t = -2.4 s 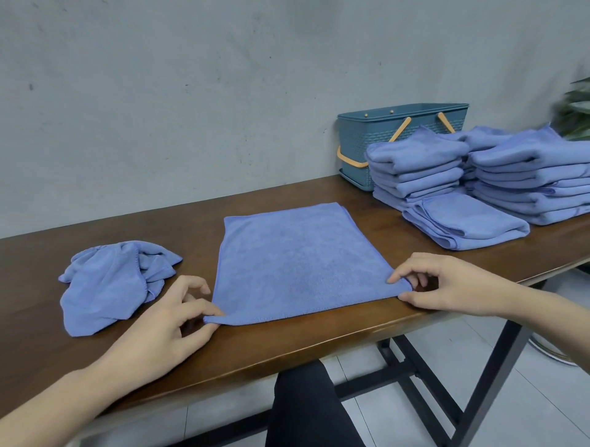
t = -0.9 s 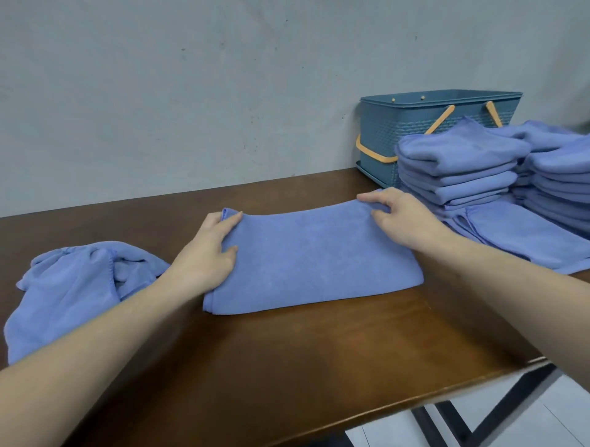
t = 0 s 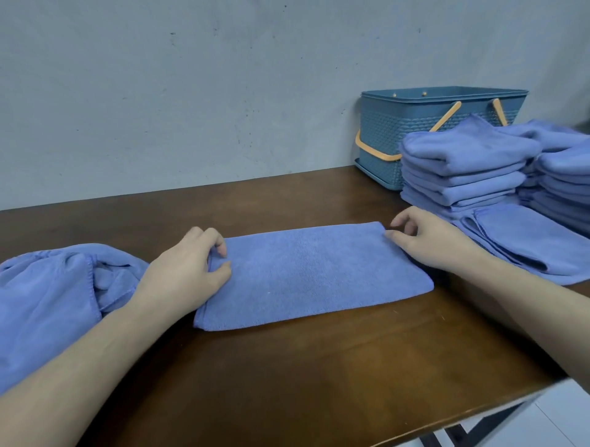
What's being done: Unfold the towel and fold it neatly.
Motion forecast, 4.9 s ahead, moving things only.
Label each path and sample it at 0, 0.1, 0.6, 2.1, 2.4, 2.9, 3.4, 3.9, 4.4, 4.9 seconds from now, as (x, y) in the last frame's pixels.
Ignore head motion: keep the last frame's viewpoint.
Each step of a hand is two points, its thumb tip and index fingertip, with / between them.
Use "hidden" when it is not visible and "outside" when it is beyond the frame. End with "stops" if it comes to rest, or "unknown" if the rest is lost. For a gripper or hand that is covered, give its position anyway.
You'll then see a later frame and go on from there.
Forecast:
blue towel: (309, 275) (310, 277) (307, 280) (228, 286) (236, 284) (289, 281) (462, 248) outside outside outside
left hand: (227, 261)/(221, 256) (234, 259)/(224, 265) (261, 292)/(258, 293) (212, 279)/(233, 257) (229, 261)/(204, 239) (259, 262)/(284, 235) (367, 215)/(428, 175) (468, 202)/(459, 136) (497, 209)/(492, 179) (468, 215)/(453, 197)
right hand: (386, 232)/(393, 229) (390, 232)/(404, 243) (379, 259)/(405, 262) (277, 284)/(274, 284) (285, 276)/(282, 282) (334, 263)/(335, 246) (424, 202)/(419, 185) (534, 172)/(509, 166) (572, 188)/(575, 161) (532, 213)/(521, 206)

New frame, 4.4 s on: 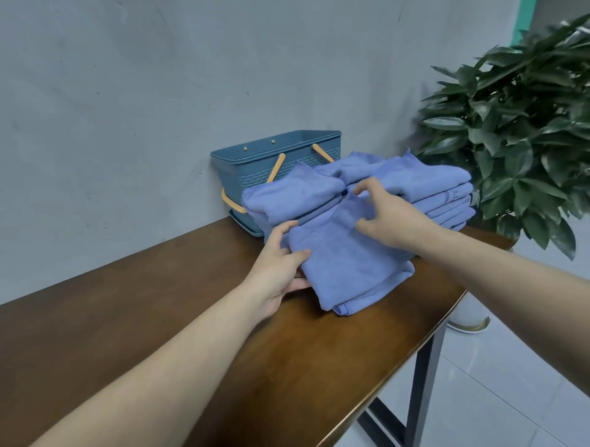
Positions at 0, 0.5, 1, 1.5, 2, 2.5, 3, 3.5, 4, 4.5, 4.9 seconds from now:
blue towel: (350, 253) (338, 264) (300, 259) stops
left hand: (311, 251)/(303, 224) (297, 258)/(285, 244) (127, 364)/(133, 347) outside outside/(15, 411) (10, 396)/(4, 394) (22, 288)/(20, 312) (19, 338)/(32, 327) (25, 313)/(22, 298) (84, 282)/(97, 284) (25, 292)/(49, 281)
right hand: (360, 219)/(357, 196) (342, 244)/(335, 239) (213, 325)/(206, 327) (46, 407)/(40, 415) (58, 394)/(9, 374) (109, 316)/(91, 323) (104, 325)/(120, 323) (175, 259)/(174, 266) (155, 284)/(141, 274) (113, 316)/(130, 281) (143, 271)/(151, 276)

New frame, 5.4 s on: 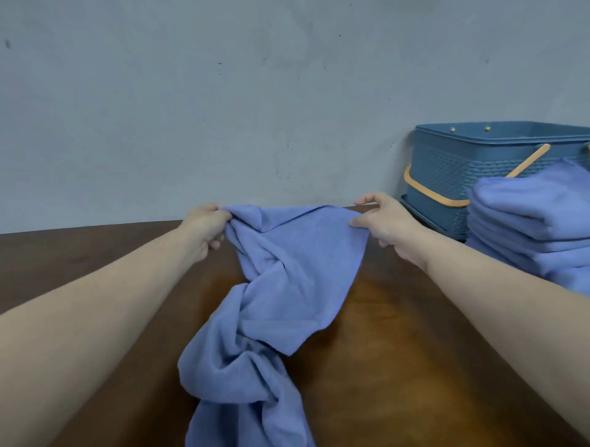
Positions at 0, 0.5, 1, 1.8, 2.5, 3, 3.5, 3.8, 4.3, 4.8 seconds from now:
blue towel with printed lettering: (272, 309) (257, 313) (267, 346) (295, 307) (341, 278) (353, 293) (353, 340) (353, 295) (403, 314) (435, 414)
left hand: (225, 217)/(229, 217) (229, 230)/(233, 228) (269, 393)/(273, 362) (267, 281)/(271, 290) (382, 376)/(359, 348) (318, 248)/(323, 265) (383, 275)/(348, 251) (285, 315)/(258, 303) (355, 326)/(363, 287) (427, 323)/(398, 225)
right hand: (353, 221)/(356, 207) (314, 225)/(303, 213) (280, 359)/(273, 338) (335, 256)/(356, 270) (395, 228)/(394, 242) (412, 228)/(417, 242) (356, 274)/(374, 285) (433, 230)/(435, 252) (485, 241)/(475, 232) (428, 282)/(411, 284)

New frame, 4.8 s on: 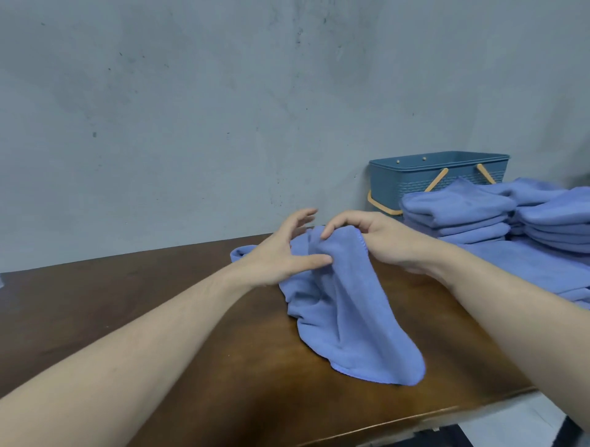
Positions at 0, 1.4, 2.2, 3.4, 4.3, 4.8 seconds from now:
blue towel with printed lettering: (343, 304) (302, 325) (304, 321) (287, 299) (298, 307) (301, 307)
left hand: (333, 258)/(324, 218) (239, 273)/(229, 267) (260, 275)/(262, 264) (239, 253)/(229, 260) (220, 247)/(217, 252) (228, 250)/(226, 250)
right hand: (339, 244)/(323, 240) (353, 266)/(332, 244) (315, 264)/(320, 250) (256, 238)/(238, 240) (308, 260)/(311, 251) (320, 253)/(311, 250)

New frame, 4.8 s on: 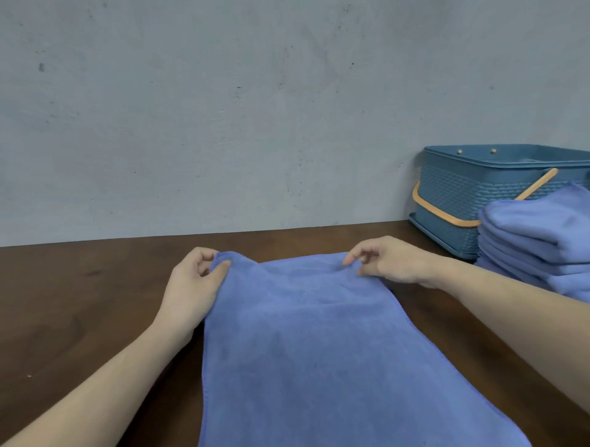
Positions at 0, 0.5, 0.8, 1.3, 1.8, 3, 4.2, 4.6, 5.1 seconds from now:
blue towel with printed lettering: (332, 355) (323, 344) (323, 346) (330, 352) (316, 362) (338, 362) outside (319, 355) (299, 339)
left hand: (230, 260)/(227, 260) (226, 253)/(224, 248) (232, 267)/(228, 242) (240, 368)/(221, 372) (230, 415)/(242, 424) (247, 439)/outside outside/(127, 398) (194, 348)/(186, 286) (195, 332)/(205, 275)
right hand: (358, 272)/(346, 267) (353, 246)/(336, 237) (351, 252)/(343, 241) (418, 313)/(439, 335) (366, 435)/(365, 398) (468, 384)/(455, 368) (511, 364)/(503, 390) (425, 272)/(410, 283) (372, 275)/(367, 282)

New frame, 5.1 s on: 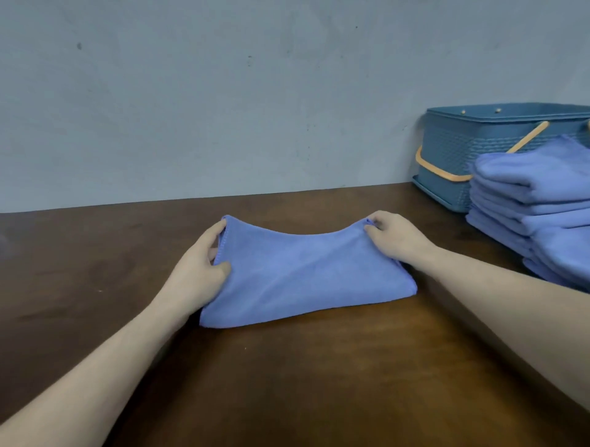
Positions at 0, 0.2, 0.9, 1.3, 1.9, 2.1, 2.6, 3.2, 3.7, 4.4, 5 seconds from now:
blue towel with printed lettering: (304, 272) (305, 274) (312, 278) (309, 276) (305, 275) (303, 273) (302, 272) (256, 279) (246, 277) (280, 268) (500, 248)
left hand: (221, 261)/(227, 218) (230, 256)/(236, 218) (247, 271)/(261, 255) (251, 270)/(235, 247) (218, 253)/(233, 258) (217, 256)/(224, 250) (245, 268)/(249, 262) (223, 227)/(233, 236) (209, 269)/(214, 253) (267, 255)/(261, 230) (478, 227)/(476, 195)
right hand: (368, 222)/(364, 229) (363, 236)/(362, 232) (367, 246)/(372, 216) (366, 245)/(378, 247) (364, 248)/(378, 250) (367, 250)/(381, 251) (353, 225)/(357, 205) (241, 227)/(240, 211) (270, 265)/(268, 266) (297, 241)/(295, 242) (525, 202)/(512, 164)

